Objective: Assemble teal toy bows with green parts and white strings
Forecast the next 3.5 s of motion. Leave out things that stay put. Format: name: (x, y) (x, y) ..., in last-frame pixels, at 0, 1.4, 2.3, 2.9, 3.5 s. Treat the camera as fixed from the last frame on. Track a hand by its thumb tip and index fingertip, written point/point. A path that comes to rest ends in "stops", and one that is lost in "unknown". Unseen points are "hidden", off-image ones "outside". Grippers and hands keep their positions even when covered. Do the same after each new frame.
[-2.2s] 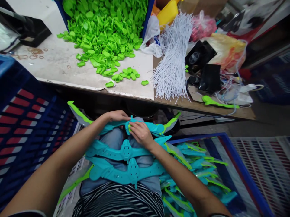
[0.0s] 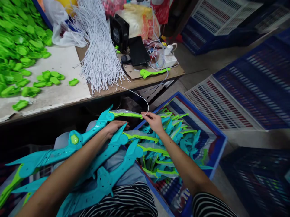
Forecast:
teal toy bow with green tips and green center cap: (75, 141) (80, 133) (75, 134) (71, 141) (72, 141)
single white string: (141, 98) (137, 116) (80, 151) (42, 161) (46, 156)
left hand: (128, 123)/(128, 123) (125, 134)/(125, 139) (40, 168)/(47, 159) outside outside
right hand: (142, 115)/(141, 115) (141, 113)/(142, 103) (74, 145)/(66, 136) (59, 149)/(59, 142) (62, 147)/(60, 141)

